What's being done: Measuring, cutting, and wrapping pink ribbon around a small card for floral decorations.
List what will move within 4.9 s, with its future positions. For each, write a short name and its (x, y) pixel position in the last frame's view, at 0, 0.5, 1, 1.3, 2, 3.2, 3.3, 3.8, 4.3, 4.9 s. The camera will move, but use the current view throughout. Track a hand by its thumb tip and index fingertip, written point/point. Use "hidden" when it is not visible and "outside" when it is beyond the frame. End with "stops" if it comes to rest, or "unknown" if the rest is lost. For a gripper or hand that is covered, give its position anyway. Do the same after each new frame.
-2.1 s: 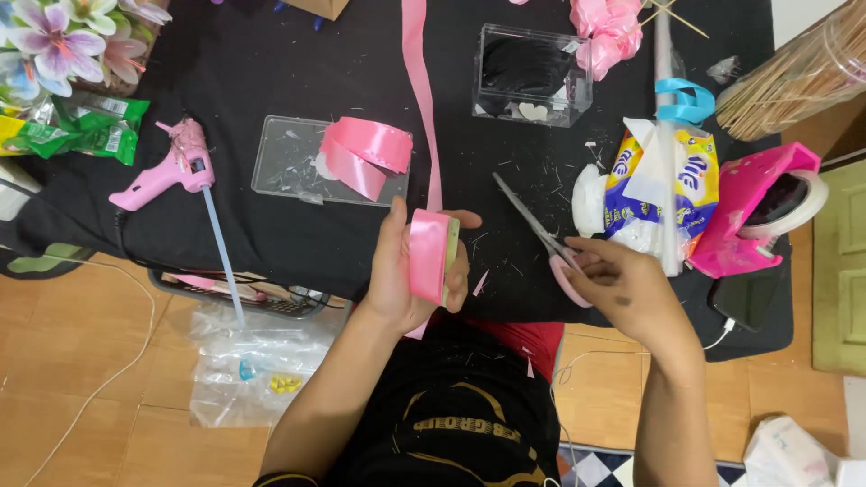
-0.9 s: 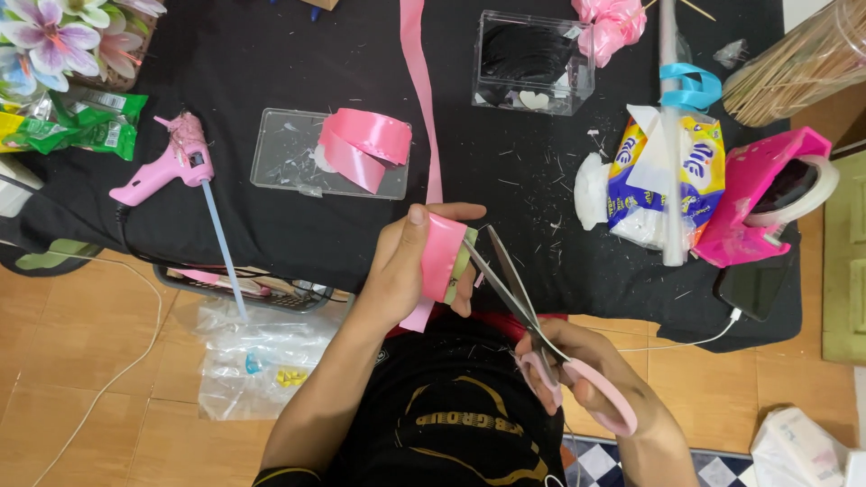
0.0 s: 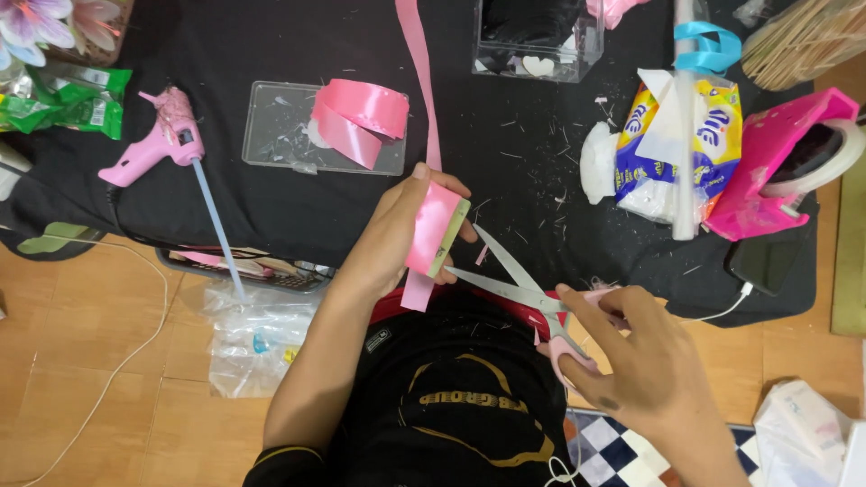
small card wrapped in pink ribbon: (437, 231) (447, 243) (452, 244) (434, 214) (483, 190) (523, 156) (521, 156) (520, 181) (462, 135) (320, 101)
pink-handled scissors: (544, 302) (538, 311) (532, 324) (552, 297) (554, 194) stops
left hand: (428, 161)/(470, 198) (448, 175)/(480, 220) (448, 178)/(474, 217) (405, 158)/(454, 185) (501, 197)/(477, 160) (475, 164)/(486, 139) (473, 165)/(486, 140) (472, 164)/(477, 157) (413, 147)/(411, 139) (295, 129)/(298, 125)
right hand: (564, 339)/(563, 294) (557, 354)/(552, 300) (561, 373)/(550, 316) (571, 338)/(569, 285) (498, 190)/(479, 190) (558, 163)/(561, 122) (553, 175)/(568, 124) (531, 193)/(533, 180) (479, 141)/(471, 142) outside

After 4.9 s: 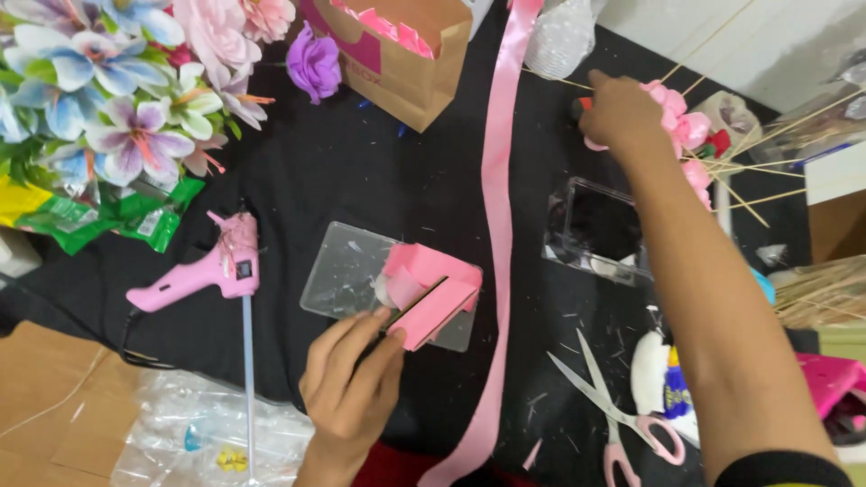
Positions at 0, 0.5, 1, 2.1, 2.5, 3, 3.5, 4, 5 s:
small card wrapped in pink ribbon: (430, 311) (421, 310) (398, 320) (558, 432) (530, 365) (539, 390) (543, 410) (544, 419) (543, 468)
black and orange utility knife: (582, 110) (628, 133) (731, 185) outside outside outside outside outside outside
left hand: (395, 336)/(399, 332) (377, 329)/(388, 328) (363, 347)/(364, 344) (515, 454)/(510, 451) (487, 395)/(479, 403) (499, 419)/(488, 431) (503, 433)/(494, 438) (506, 438)/(485, 453) (507, 471)/(472, 477)
right hand: (594, 115)/(595, 96) (571, 112)/(601, 79) (741, 268)/(784, 257) outside outside/(636, 467) outside/(652, 468) outside/(654, 465) outside/(658, 465) outside

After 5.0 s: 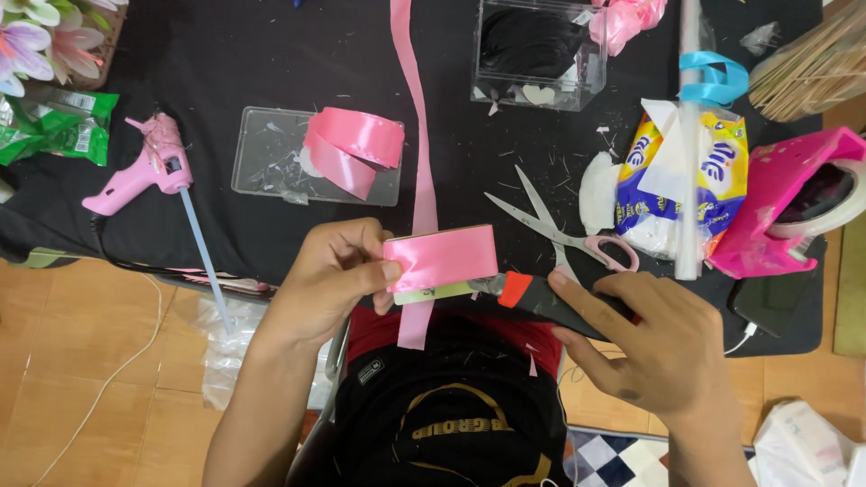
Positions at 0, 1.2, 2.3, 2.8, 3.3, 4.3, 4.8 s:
small card wrapped in pink ribbon: (440, 262) (424, 263) (328, 249) (151, 292) (279, 176) (456, 171) (487, 191)
pink-handled scissors: (558, 238) (558, 238) (558, 238) (564, 244) (570, 249) (541, 307) (568, 310)
black and orange utility knife: (552, 303) (552, 302) (539, 205) (535, 158) stops
left hand: (403, 269)/(371, 277) (392, 274)/(358, 280) (304, 279)/(270, 291) (141, 330)/(166, 317) (251, 243)/(251, 227) (420, 222)/(413, 233) (443, 240)/(432, 253)
right hand: (555, 320)/(559, 282) (554, 320)/(558, 282) (534, 230)/(534, 177) unknown

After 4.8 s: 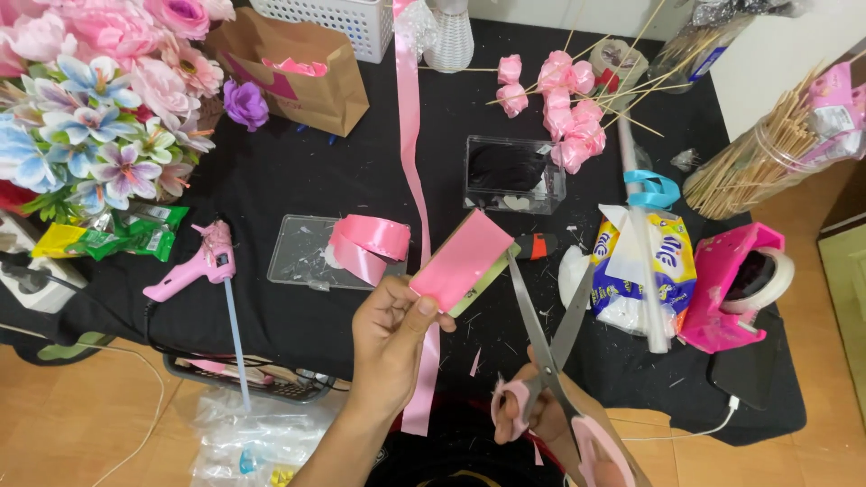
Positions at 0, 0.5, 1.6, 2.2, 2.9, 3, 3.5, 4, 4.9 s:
small card wrapped in pink ribbon: (464, 262) (471, 257) (480, 258) (468, 254) (470, 257) (460, 251) (461, 263) (422, 285) (453, 294)
pink-handled scissors: (549, 375) (511, 403) (523, 398) (516, 397) (561, 375) (541, 365) (571, 342) (507, 384) (594, 353)
left hand: (431, 300)/(423, 312) (437, 294)/(432, 305) (448, 294)/(447, 300) (439, 285)/(434, 295) (441, 293)/(432, 303) (433, 286)/(426, 296) (437, 294)/(448, 288) (430, 315)/(440, 305) (405, 313)/(407, 313)
right hand: (540, 375)/(509, 420) (500, 391)/(474, 453) (594, 458)/(508, 371) (502, 388)/(476, 460) (544, 396)/(533, 349) (530, 433)/(530, 361) (542, 437)/(549, 348) (514, 432)/(484, 413) (608, 405)/(574, 363)

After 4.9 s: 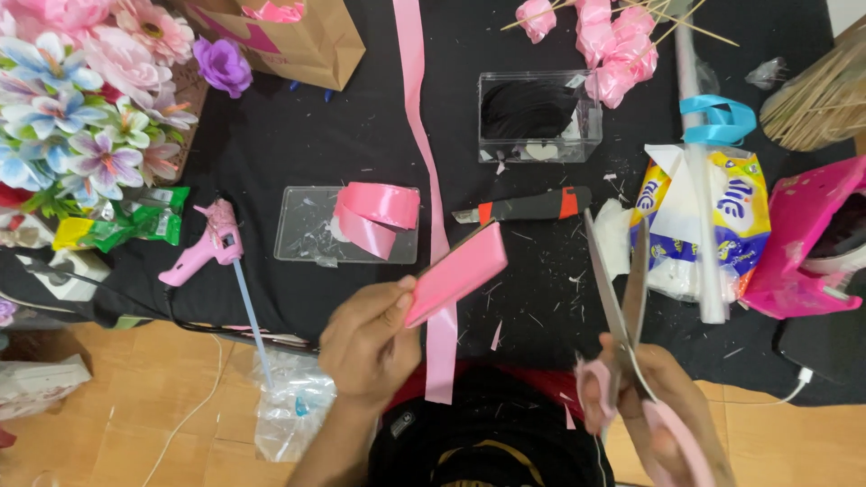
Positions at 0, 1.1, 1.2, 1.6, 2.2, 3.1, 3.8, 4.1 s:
small card wrapped in pink ribbon: (457, 273) (465, 264) (465, 264) (468, 263) (493, 290) (494, 265) (485, 298) (474, 289)
pink-handled scissors: (626, 352) (573, 411) (577, 409) (580, 400) (581, 351) (579, 369) (549, 389) (545, 386)
left hand: (404, 297)/(404, 300) (413, 285)/(410, 298) (413, 285)/(411, 295) (419, 289)/(421, 294) (454, 315)/(434, 327) (457, 293)/(444, 280) (456, 299)/(463, 289) (444, 287)/(446, 270)
right hand: (644, 402)/(606, 346) (664, 478)/(550, 394) (675, 477)/(548, 398) (632, 423)/(547, 393) (674, 390)/(555, 355) (638, 431)/(555, 365) (599, 465)/(525, 378) (589, 459)/(522, 375)

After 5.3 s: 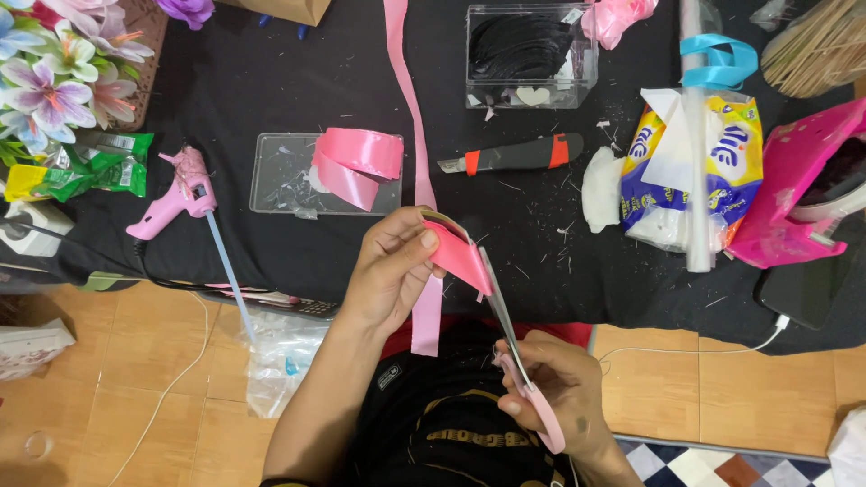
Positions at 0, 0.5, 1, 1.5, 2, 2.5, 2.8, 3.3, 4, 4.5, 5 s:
small card wrapped in pink ribbon: (456, 252) (466, 245) (468, 253) (466, 249) (469, 239) (469, 243) (479, 252) (483, 256) (488, 268) (500, 274) (476, 295)
pink-handled scissors: (510, 341) (526, 346) (523, 331) (513, 333) (527, 338) (523, 335) (525, 331) (525, 330) (526, 324) (536, 308) (612, 258)
left hand: (437, 236)/(446, 232) (440, 238)/(443, 217) (443, 243)/(446, 224) (436, 234)/(442, 218) (443, 231)/(454, 231) (444, 230)/(463, 226) (455, 240)/(462, 246) (462, 243)/(475, 246) (465, 252)/(475, 256) (474, 258)/(483, 263) (449, 275)/(464, 272)
right hand: (501, 402)/(502, 348) (551, 431)/(508, 345) (546, 406)/(511, 331) (529, 413)/(496, 343) (550, 412)/(513, 342) (529, 397)/(508, 337) (533, 406)/(510, 333) (538, 411)/(515, 333) (529, 399)/(512, 328) (533, 395)/(513, 319) (555, 312)/(594, 256)

